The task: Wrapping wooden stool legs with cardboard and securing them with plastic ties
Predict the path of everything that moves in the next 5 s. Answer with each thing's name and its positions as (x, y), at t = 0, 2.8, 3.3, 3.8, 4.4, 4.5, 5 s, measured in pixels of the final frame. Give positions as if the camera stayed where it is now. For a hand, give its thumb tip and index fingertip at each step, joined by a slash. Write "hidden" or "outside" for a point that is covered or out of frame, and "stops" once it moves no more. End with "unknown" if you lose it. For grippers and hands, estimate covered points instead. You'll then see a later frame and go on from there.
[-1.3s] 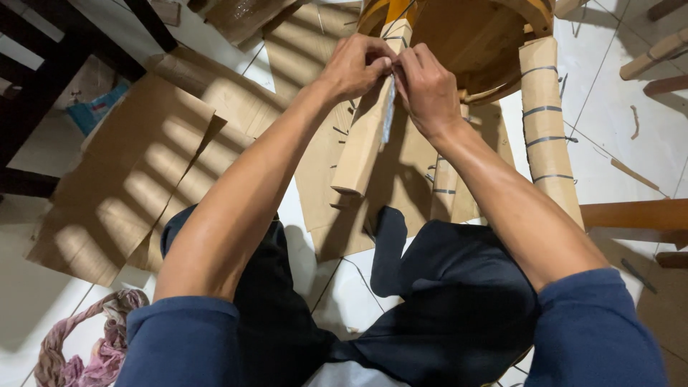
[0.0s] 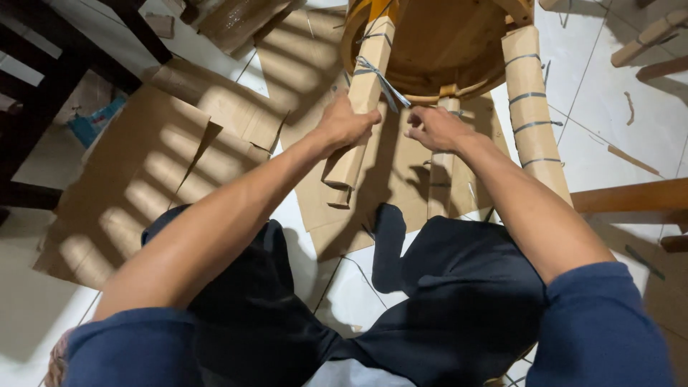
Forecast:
grey plastic tie: hidden (590, 291) (665, 181) (448, 77) (373, 136) (370, 131) (366, 120)
right hand: (412, 133)/(413, 125) (582, 290)/(602, 282) (559, 291)/(572, 256) (447, 97)/(442, 68) (410, 144)/(402, 148) (405, 148)/(400, 148) (386, 155)/(382, 153)

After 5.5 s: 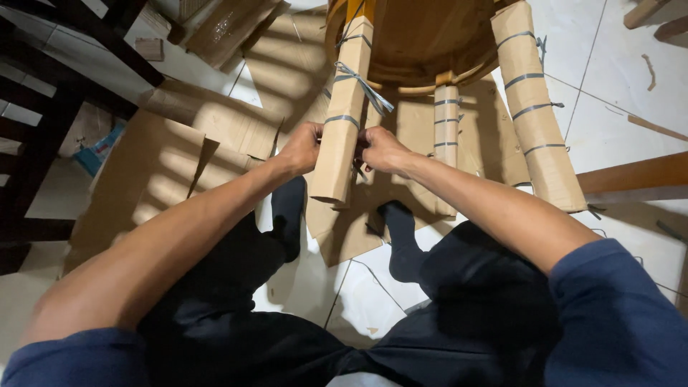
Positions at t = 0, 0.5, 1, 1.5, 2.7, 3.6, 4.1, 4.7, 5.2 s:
grey plastic tie: (342, 118) (343, 113) (334, 107) (343, 100) (343, 97) (347, 92) (348, 113) stops
left hand: (343, 148)/(340, 144) (312, 120)/(308, 119) (324, 107)/(314, 101) (313, 82)/(308, 89) (342, 72)/(344, 70) (342, 73)/(344, 89) (326, 66)/(336, 78) (341, 68)/(332, 98) (344, 69)/(332, 100)
right hand: (358, 152)/(351, 149) (374, 141)/(381, 153) (344, 110)/(339, 109) (356, 85)/(353, 90) (352, 90)/(354, 100) (355, 96)/(357, 90) (378, 109)/(376, 109) (384, 108)/(377, 115) (367, 127)/(395, 121)

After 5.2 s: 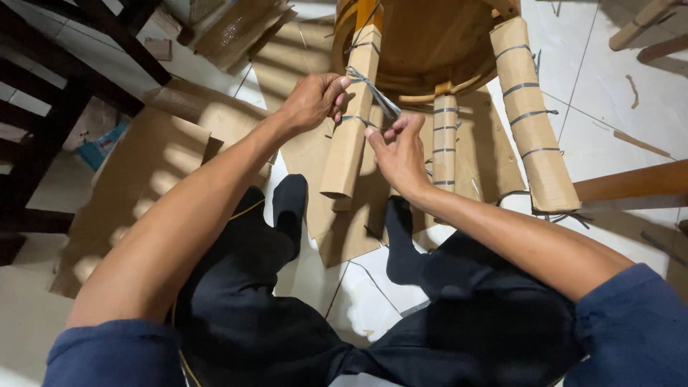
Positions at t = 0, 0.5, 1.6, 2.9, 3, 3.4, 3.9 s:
grey plastic tie: (355, 118) (358, 99) (350, 91) (351, 113) (352, 113) (355, 106) (360, 103)
left hand: (351, 78)/(339, 105) (354, 83)/(348, 94) (332, 72)/(335, 100) (348, 109)/(355, 84) (349, 110)/(353, 85) (348, 99)/(354, 95) (350, 93)/(347, 93)
right hand: (371, 132)/(397, 126) (369, 113)/(365, 116) (349, 106)/(352, 99) (357, 106)/(361, 105) (355, 110)/(358, 104) (357, 101)/(358, 98) (352, 97)/(356, 98)

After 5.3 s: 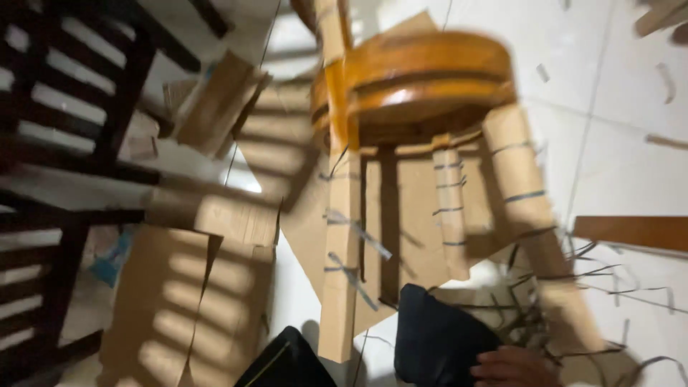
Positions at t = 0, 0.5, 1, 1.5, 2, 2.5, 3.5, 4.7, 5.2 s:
grey plastic tie: hidden hidden hidden hidden hidden hidden (590, 356) (357, 377) (382, 340)
right hand: (519, 384)/(505, 356) outside outside outside outside (556, 341)/(552, 336) (620, 370)/(621, 357) outside/(338, 382) (366, 365)/(359, 374)

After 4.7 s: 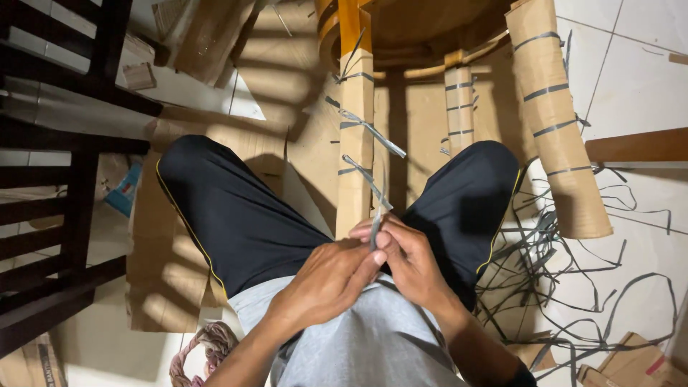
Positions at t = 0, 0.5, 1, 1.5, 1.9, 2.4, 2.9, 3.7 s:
grey plastic tie: (377, 226) (401, 194) (348, 205) (348, 207) (352, 201) (352, 202) (356, 202) (360, 204)
left hand: (377, 252)/(362, 279) (359, 235)/(357, 212) (317, 202)/(327, 200) (341, 198)/(348, 190) (335, 196)/(343, 211) (332, 219)/(338, 232) (331, 221)/(332, 227) (334, 212)/(331, 209)
right hand: (376, 236)/(359, 234) (386, 213)/(379, 223) (388, 207)/(383, 220) (353, 196)/(351, 195) (359, 189)/(358, 178) (364, 204)/(362, 194) (376, 221)/(370, 217) (420, 208)/(415, 208)

